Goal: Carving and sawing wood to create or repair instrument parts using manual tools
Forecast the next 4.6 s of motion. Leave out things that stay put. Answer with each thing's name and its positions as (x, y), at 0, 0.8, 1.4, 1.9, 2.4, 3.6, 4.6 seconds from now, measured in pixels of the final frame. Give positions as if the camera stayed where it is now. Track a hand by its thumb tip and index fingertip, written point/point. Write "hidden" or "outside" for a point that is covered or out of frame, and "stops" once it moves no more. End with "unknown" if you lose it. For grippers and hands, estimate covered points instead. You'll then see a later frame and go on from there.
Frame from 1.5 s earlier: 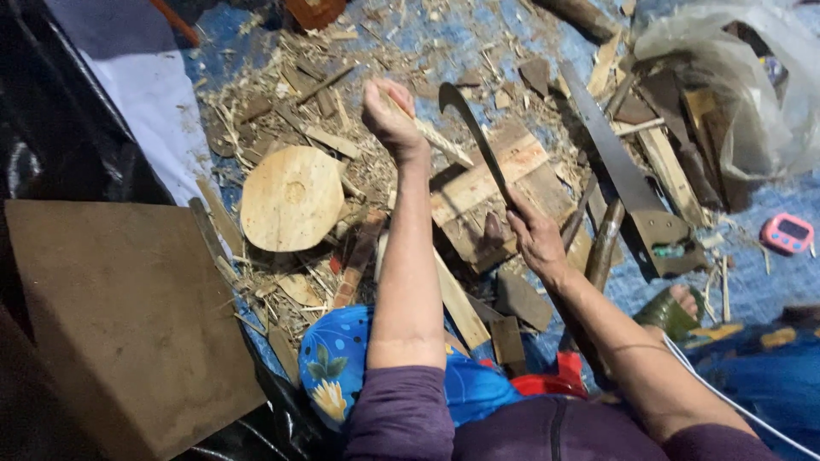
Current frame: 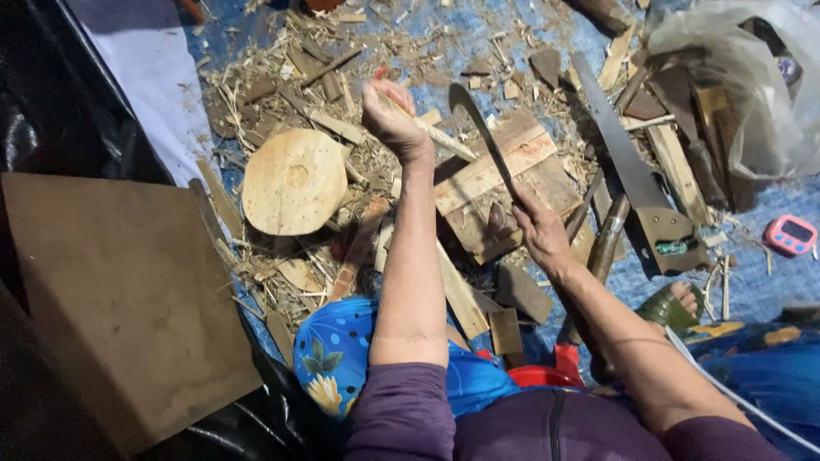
pale wooden instrument neck piece: (430, 132) (436, 124) (445, 130) (455, 152) (429, 147) (418, 158) (445, 154)
long-handled hooked machete: (511, 190) (510, 186) (511, 207) (502, 211) (504, 207) (499, 189) (498, 216)
left hand: (366, 90)/(392, 105) (348, 57)/(381, 72) (364, 58)/(398, 72) (399, 53)/(431, 78) (370, 118)/(411, 131) (349, 139)/(387, 153) (368, 87)/(405, 95)
right hand: (514, 210)/(512, 182) (517, 215)/(513, 186) (514, 220)/(511, 197) (504, 231)/(503, 212) (508, 226)/(506, 207) (501, 212)/(499, 185) (499, 234)/(496, 214)

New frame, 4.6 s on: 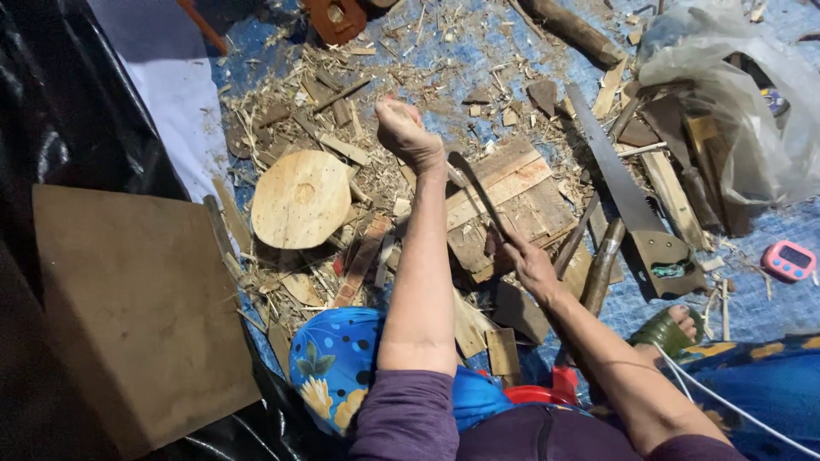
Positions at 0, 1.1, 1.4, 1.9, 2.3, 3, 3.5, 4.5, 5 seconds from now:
pale wooden instrument neck piece: (448, 169) (421, 188) (421, 190) (424, 192) (423, 189) (432, 194) (413, 178) (576, 191) (589, 211)
long-handled hooked machete: (501, 230) (488, 221) (489, 218) (491, 222) (494, 215) (512, 231) (537, 215) (581, 273) (581, 273)
left hand: (376, 105)/(411, 113) (345, 188)/(377, 201) (348, 187)/(380, 201) (348, 190)/(378, 203) (349, 186)/(379, 201) (360, 187)/(387, 201) (315, 207)/(356, 220) (392, 182)/(402, 179) (586, 227)/(583, 225)
right hand: (501, 248)/(499, 229) (502, 247)/(493, 222) (504, 247)/(495, 224) (502, 244)/(499, 228) (507, 239)/(498, 219) (513, 246)/(511, 236) (539, 249)/(540, 224) (752, 144)/(745, 118) (681, 155)/(709, 124)

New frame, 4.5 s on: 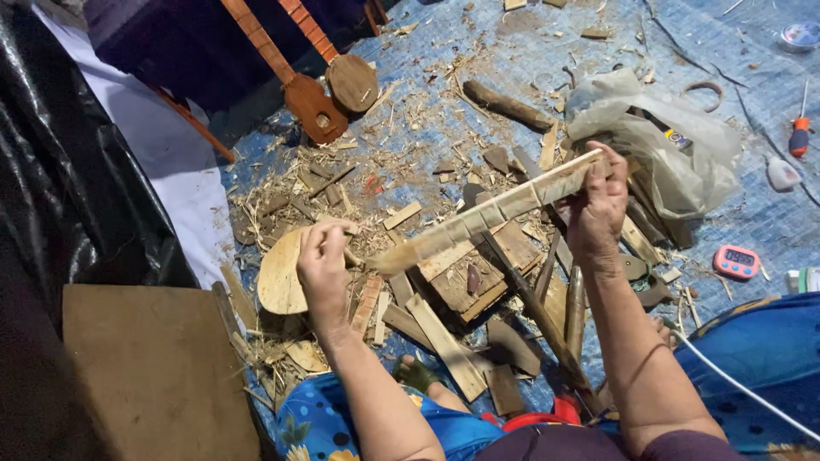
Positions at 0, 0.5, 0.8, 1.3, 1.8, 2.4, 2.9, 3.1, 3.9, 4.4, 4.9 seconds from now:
pale wooden instrument neck piece: (484, 215) (507, 233) (501, 225) (513, 221) (499, 230) (447, 212) (423, 219) (399, 218) (404, 220) (404, 217) (418, 234)
long-handled hooked machete: (523, 288) (523, 288) (523, 288) (523, 288) (523, 288) (500, 264) (498, 248) (490, 238) (434, 219) (430, 219) (454, 217)
left hand: (340, 230)/(350, 228) (510, 246)/(512, 248) (507, 238)/(506, 244) (514, 242)/(506, 242) (506, 237)/(505, 242) (461, 216)/(461, 215) (441, 214)/(430, 206) (386, 227)/(386, 188) (413, 211)/(394, 200) (413, 211)/(395, 201) (416, 229)/(421, 226)
right hand: (598, 160)/(590, 144) (552, 176)/(566, 152) (521, 193)/(531, 177) (541, 184)/(544, 188) (584, 177)/(580, 182) (500, 284)/(497, 254) (492, 258)/(495, 238) (490, 248)/(489, 227) (455, 242)/(442, 213) (451, 242)/(439, 214) (465, 232)/(457, 199)

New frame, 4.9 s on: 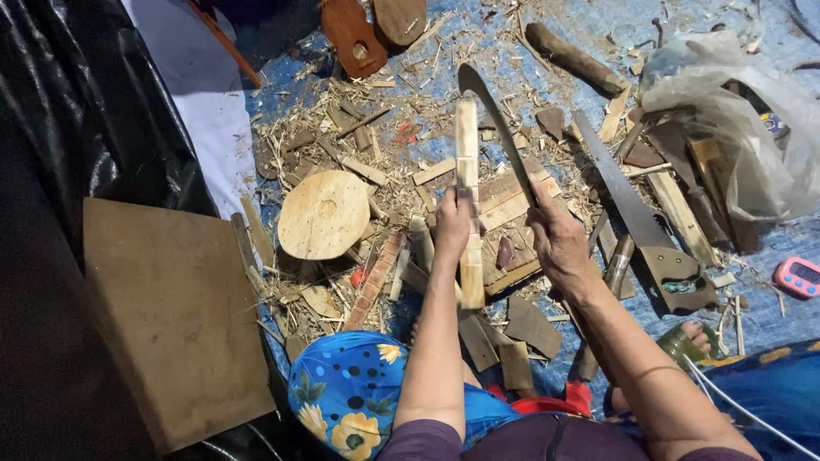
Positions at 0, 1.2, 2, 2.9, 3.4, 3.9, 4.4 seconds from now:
pale wooden instrument neck piece: (469, 202) (452, 189) (435, 179) (436, 180) (439, 182) stops
long-handled hooked machete: (532, 200) (523, 240) (504, 238) (500, 228) (498, 214) (499, 224) (502, 240)
left hand: (469, 197)/(473, 194) (432, 160)/(429, 160) (373, 142)/(402, 153) (382, 145)/(409, 157) stops
right hand: (530, 214)/(531, 175) (526, 262)/(519, 230) (516, 262)/(506, 234) (507, 248)/(500, 221) (502, 239)/(499, 208) (507, 241)/(499, 214) (510, 261)/(500, 233)

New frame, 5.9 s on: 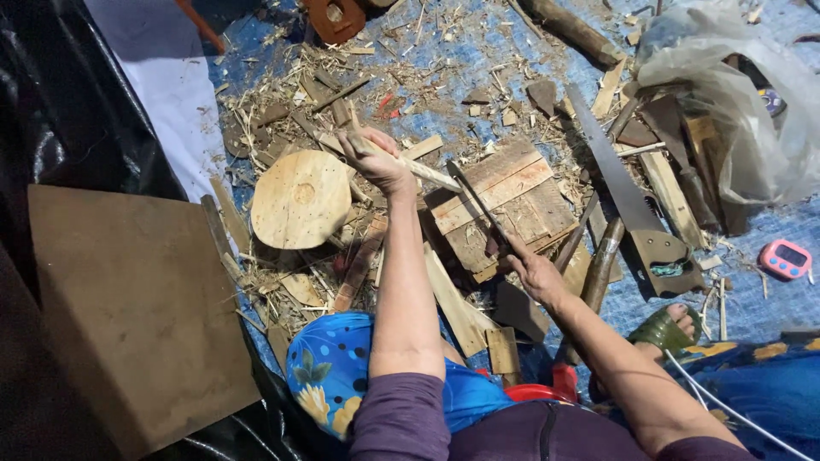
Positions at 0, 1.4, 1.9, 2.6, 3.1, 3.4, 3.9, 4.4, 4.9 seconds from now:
left hand: (359, 132)/(381, 138) (347, 147)/(386, 158) (342, 124)/(377, 139) (345, 107)/(335, 108) (359, 109)/(335, 107) (320, 114)/(347, 112) (354, 146)/(394, 155) (361, 141)/(402, 151) (355, 146)/(395, 157)
right hand: (507, 258)/(503, 234) (503, 252)/(499, 231) (500, 249)/(497, 230) (501, 253)/(495, 231) (499, 252)/(496, 233) (496, 258)/(491, 239) (499, 250)/(493, 218) (501, 256)/(493, 224) (503, 253)/(498, 224)

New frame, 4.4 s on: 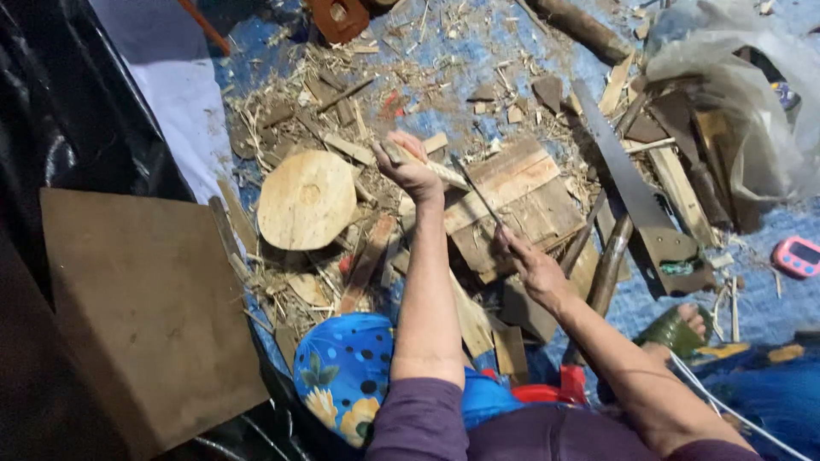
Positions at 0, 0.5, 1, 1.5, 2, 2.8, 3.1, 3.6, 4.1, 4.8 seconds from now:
pale wooden instrument neck piece: (428, 166) (427, 172) (428, 172) (425, 171) (424, 168) (416, 159) (413, 157) (409, 154) (411, 154) (415, 181)
left hand: (369, 144)/(411, 155) (364, 149)/(404, 160) (370, 145)/(406, 158) (367, 145)/(402, 157) (366, 142)/(402, 154) (344, 121)/(366, 121) (339, 121)/(366, 124) (330, 118)/(359, 121) (334, 112)/(372, 116) (348, 165)/(387, 171)
right hand: (510, 259)/(502, 227) (511, 256)/(506, 227) (505, 246)/(501, 219) (509, 241)/(504, 221) (507, 251)/(501, 226) (512, 243)/(508, 217) (512, 242)/(508, 218) (514, 241)/(509, 215) (510, 252)/(503, 227) (510, 258)/(502, 232)

